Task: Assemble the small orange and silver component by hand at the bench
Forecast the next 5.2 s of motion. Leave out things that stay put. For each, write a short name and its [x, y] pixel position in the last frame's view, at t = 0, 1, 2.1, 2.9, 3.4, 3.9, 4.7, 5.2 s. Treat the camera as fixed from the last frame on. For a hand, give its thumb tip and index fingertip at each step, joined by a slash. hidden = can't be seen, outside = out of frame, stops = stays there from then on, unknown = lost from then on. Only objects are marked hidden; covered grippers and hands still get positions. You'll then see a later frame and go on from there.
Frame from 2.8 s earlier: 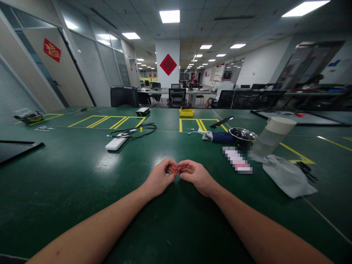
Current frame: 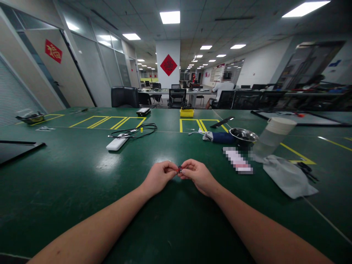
small orange plastic cap: hidden hidden hidden [180, 174] hidden hidden [180, 174] [173, 177]
left hand: [178, 172]/[179, 170] [179, 172]/[179, 169] [178, 173]/[178, 170] [179, 176]/[176, 174] [179, 178]/[178, 177] [178, 174]/[181, 160] [175, 164]/[182, 166] [174, 166]/[181, 169]
right hand: [181, 172]/[182, 168] [181, 175]/[181, 169] [181, 169]/[181, 167] [182, 170]/[180, 169] [182, 173]/[178, 171] [195, 157]/[174, 165] [182, 168]/[179, 166] [189, 161]/[181, 160]

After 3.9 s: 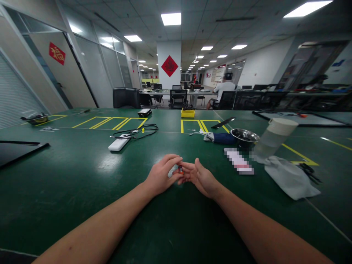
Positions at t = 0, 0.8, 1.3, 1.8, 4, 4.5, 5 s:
small orange plastic cap: hidden [181, 174] [175, 177] [175, 175] hidden hidden [178, 182]
small silver and red component: [180, 168] hidden hidden hidden hidden hidden [183, 178]
left hand: [179, 174]/[183, 161] [176, 164]/[183, 167] [175, 167]/[183, 169] [169, 160]/[183, 166] unknown
right hand: [196, 158]/[175, 165] [184, 169]/[180, 167] [191, 162]/[182, 161] [194, 158]/[183, 163] [188, 162]/[181, 172] [185, 165]/[181, 171] [187, 181]/[179, 174]

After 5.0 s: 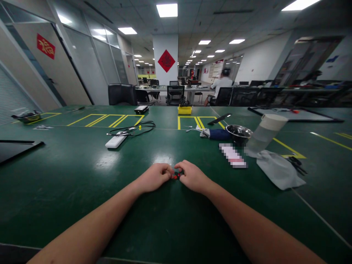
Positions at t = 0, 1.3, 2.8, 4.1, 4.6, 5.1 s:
small orange plastic cap: [174, 177] hidden [176, 168] stops
small silver and red component: [179, 173] [173, 170] stops
left hand: [171, 176]/[175, 177] [173, 171]/[176, 167] [173, 168]/[174, 165] [172, 171]/[174, 168] stops
right hand: [183, 176]/[176, 170] [178, 172]/[174, 172] stops

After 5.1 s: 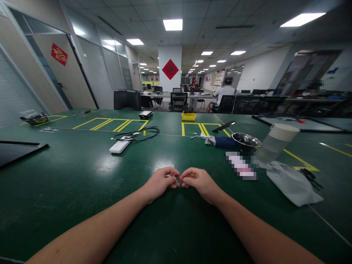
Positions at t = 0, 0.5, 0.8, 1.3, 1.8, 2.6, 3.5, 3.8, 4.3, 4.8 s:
small orange plastic cap: [181, 177] [181, 178] [181, 178] [182, 181] [184, 184] [184, 184] hidden hidden [181, 180] [181, 181]
right hand: [184, 181]/[182, 178] [183, 181]/[182, 178] [184, 181]/[182, 178] [184, 187]/[182, 186] [215, 159]/[225, 156] [216, 158]/[227, 157] [185, 184]/[182, 183] [185, 181]/[181, 179] [184, 184]/[180, 181] [185, 185]/[180, 182]

